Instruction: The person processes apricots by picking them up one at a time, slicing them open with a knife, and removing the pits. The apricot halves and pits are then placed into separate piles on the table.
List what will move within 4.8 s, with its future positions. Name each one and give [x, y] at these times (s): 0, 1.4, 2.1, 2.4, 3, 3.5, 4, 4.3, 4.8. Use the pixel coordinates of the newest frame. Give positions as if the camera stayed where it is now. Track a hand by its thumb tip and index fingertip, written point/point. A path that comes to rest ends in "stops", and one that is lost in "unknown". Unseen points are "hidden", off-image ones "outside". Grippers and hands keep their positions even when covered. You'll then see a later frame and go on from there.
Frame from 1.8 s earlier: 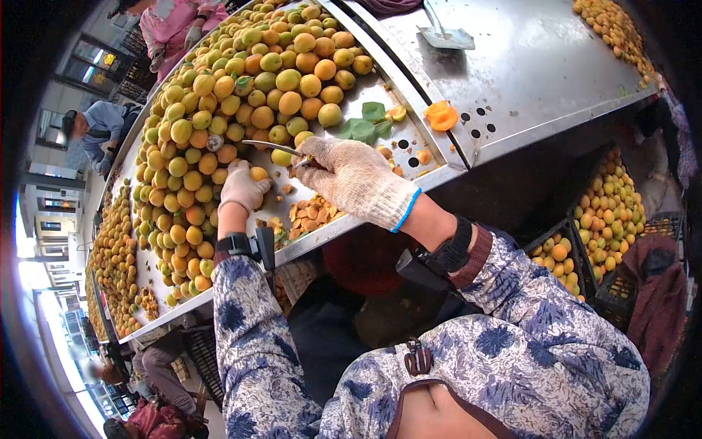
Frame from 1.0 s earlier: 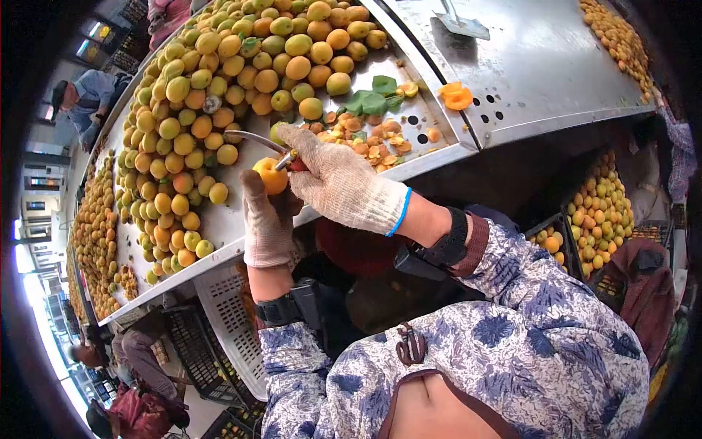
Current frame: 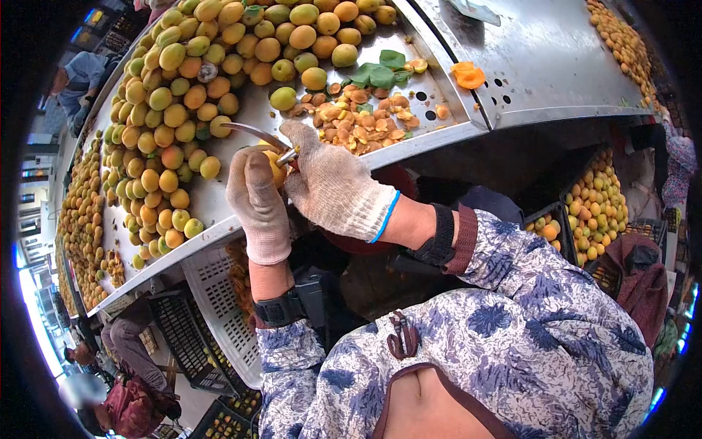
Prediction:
curved knife with red handle: [285, 149] [279, 173] [276, 171] [269, 177] [278, 170] [296, 163] [311, 150] [317, 133] [336, 85]
orange-yellow apricot: [271, 167] [242, 166] [243, 159] [237, 168] [252, 163] [285, 164] [291, 162] [266, 170] [274, 179]
orange apricot half: hidden hidden hidden hidden hidden hidden [298, 143] [297, 124] [305, 131]
left hand: [255, 153]/[272, 152] [197, 173]/[251, 144] [208, 163]/[253, 141] [201, 170]/[241, 146] [221, 156]/[260, 144] [300, 162]/[294, 158] [302, 168]/[290, 140] [253, 171]/[272, 130] [233, 154]/[278, 152]
right hand: [291, 176]/[296, 130] [273, 190]/[281, 150] [283, 185]/[285, 138] [276, 191]/[277, 142] [288, 184]/[284, 144] [302, 181]/[305, 164] [305, 169]/[309, 162] [296, 170]/[308, 171] [298, 100]/[290, 91]

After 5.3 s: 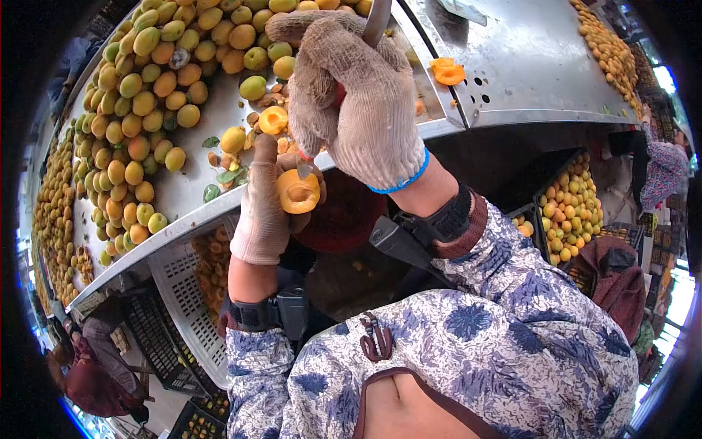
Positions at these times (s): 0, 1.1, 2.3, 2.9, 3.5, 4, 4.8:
curved knife with red handle: [353, 71] [303, 141] [287, 77] [318, 47] [310, 82] [287, 118] [370, 62]
orange-yellow apricot: [297, 191] [294, 216] [201, 182] hidden hidden hidden hidden
orange apricot half: [273, 120] [273, 120] [273, 120] [277, 116] [280, 118] [265, 126] [179, 295]
left hand: [260, 134]/[315, 167] [261, 144]/[298, 155] [177, 153]/[201, 160] [268, 120]/[268, 103] [271, 120]/[270, 132] [266, 138]/[258, 149] [168, 288]/[158, 290]
right hand: [316, 35]/[288, 39] [316, 55]/[286, 64] [285, 100]/[291, 94] [327, 70]/[317, 52] [298, 99]/[306, 97] [279, 122]/[290, 113] [344, 55]/[345, 55]

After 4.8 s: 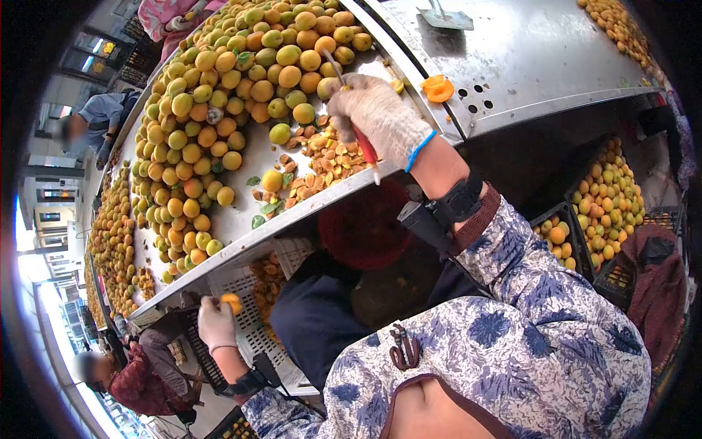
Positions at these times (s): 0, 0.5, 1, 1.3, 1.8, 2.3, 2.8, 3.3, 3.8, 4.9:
curved knife with red handle: [351, 104] [352, 79] [293, 127] [279, 162] [270, 180] [276, 194] [270, 189] [270, 207] [271, 187] [273, 187]
yellow apricot: [272, 180] [272, 180] [259, 171] [269, 184] [268, 197] [263, 211] [243, 209] [246, 209] [249, 193] [249, 186]
left hand: [221, 297]/[213, 300] [242, 204]/[233, 189] [258, 182]/[255, 153] [245, 183]/[261, 156] [237, 188]/[266, 181] [229, 199]/[264, 195] [217, 197]/[247, 196] [211, 204]/[246, 190] [231, 197]/[253, 178] [245, 191]/[259, 180]
right hand: [327, 104]/[330, 103] [357, 61]/[345, 77] [293, 144]/[300, 149] [284, 180]/[280, 155] [284, 198]/[269, 160] [285, 212]/[281, 190] [269, 215]/[285, 210] [270, 220]/[281, 203] [267, 201]/[287, 193] [273, 205]/[287, 192]

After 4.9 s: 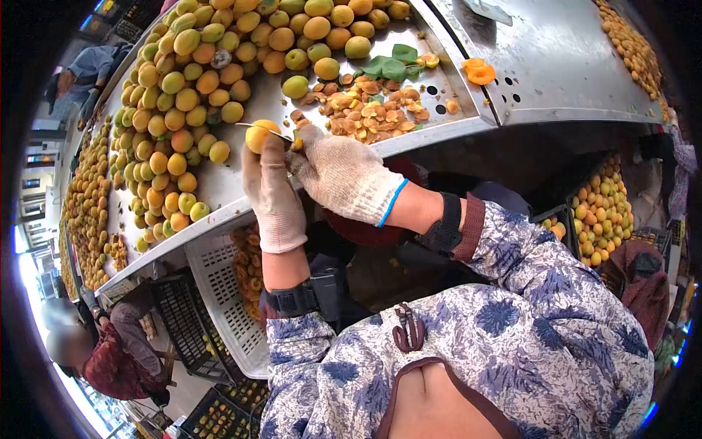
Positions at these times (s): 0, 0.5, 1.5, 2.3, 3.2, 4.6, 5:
curved knife with red handle: [292, 140] [294, 149] [323, 141] [324, 131] [410, 51] [317, 118] [320, 81]
yellow apricot: [262, 136] [270, 146] [296, 146] [276, 165] [345, 173] [274, 165] [213, 286]
left hand: [260, 139]/[274, 131] [276, 138]/[282, 139] [283, 152]/[293, 134] [263, 150]/[268, 132] [305, 132]/[347, 150] [237, 142]/[276, 136] [190, 269]/[188, 274]
right hand: [291, 162]/[307, 149] [299, 171]/[310, 151] [316, 177]/[326, 177] [286, 154]/[286, 135] [370, 39]/[354, 52] [290, 147]/[291, 136] [342, 114]/[328, 82]

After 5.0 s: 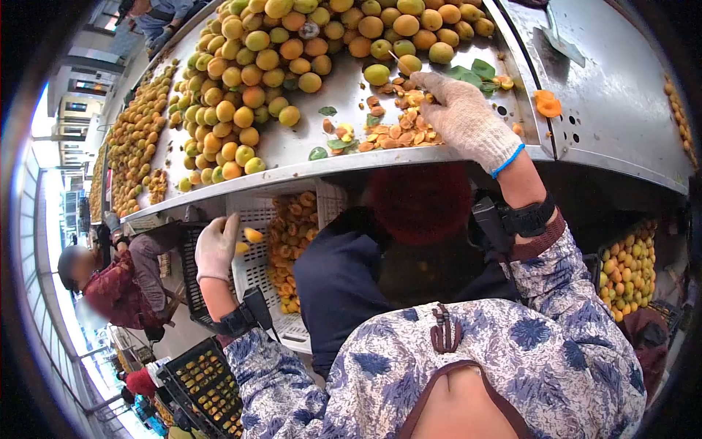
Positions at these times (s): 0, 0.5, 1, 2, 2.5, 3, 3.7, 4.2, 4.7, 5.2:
curved knife with red handle: [408, 75] [414, 68] [400, 84] [372, 114] [367, 129] [376, 118] [369, 134] [366, 128] [368, 132] [368, 140]
yellow-green apricot: [245, 155] [241, 148] [277, 110] [357, 128] [349, 143] [336, 119] [337, 117] [342, 115] [346, 114] [357, 125]
left hand: [233, 216]/[228, 222] [250, 140]/[231, 143] [272, 112]/[282, 111] [337, 105]/[364, 117] [330, 114]/[359, 127] [301, 106]/[343, 108] [299, 106]/[347, 100] [333, 112]/[340, 102] [331, 107]/[352, 104] [337, 110]/[360, 106]
right hand: [422, 110]/[414, 78] [411, 89]/[424, 66] [397, 100]/[390, 74] [373, 136]/[377, 95] [365, 163]/[361, 133] [363, 133]/[370, 114] [357, 143]/[372, 111] [358, 138]/[376, 112] [362, 143]/[379, 115] [366, 151]/[378, 116]

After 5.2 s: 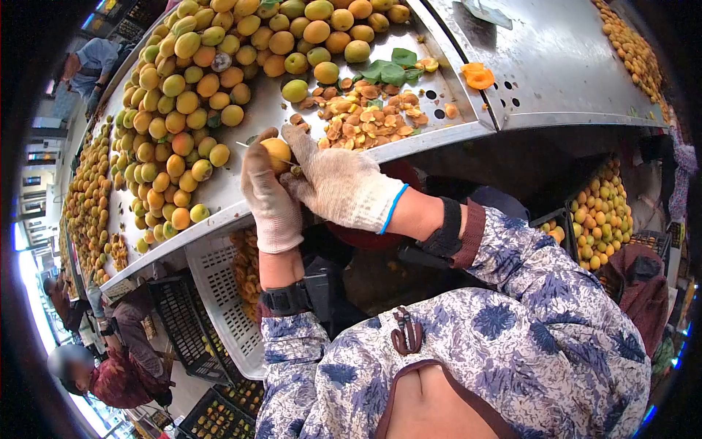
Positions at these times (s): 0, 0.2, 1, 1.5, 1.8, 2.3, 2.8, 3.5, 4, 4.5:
curved knife with red handle: [292, 166] [302, 160] [322, 150] [323, 146] [380, 84] [412, 58] [382, 61] [362, 63] [370, 72] [396, 55]
yellow-green apricot: [274, 156] [280, 152] [299, 158] [270, 148] [297, 162] [345, 175] [350, 191] [303, 152] hidden hidden
yellow-orange apricot half: hidden hidden [308, 138] [309, 124] [273, 121] [273, 121] [273, 121] [273, 121] [273, 121] [251, 123]
left hand: [251, 147]/[277, 132] [271, 145]/[288, 141] [308, 164]/[304, 144] [265, 146]/[273, 120] [255, 133]/[311, 133] [309, 132]/[359, 157] [315, 140]/[346, 157] [291, 127]/[305, 127] [252, 112]/[239, 116] [258, 134]/[240, 126]
right hand: [292, 179]/[298, 138] [302, 175]/[307, 137] [322, 180]/[328, 173] [314, 182]/[327, 170] [357, 47]/[339, 68] [355, 53]/[352, 61] [334, 71]/[330, 85] [327, 76]/[330, 90] [343, 66]/[344, 75] [376, 43]/[367, 54]

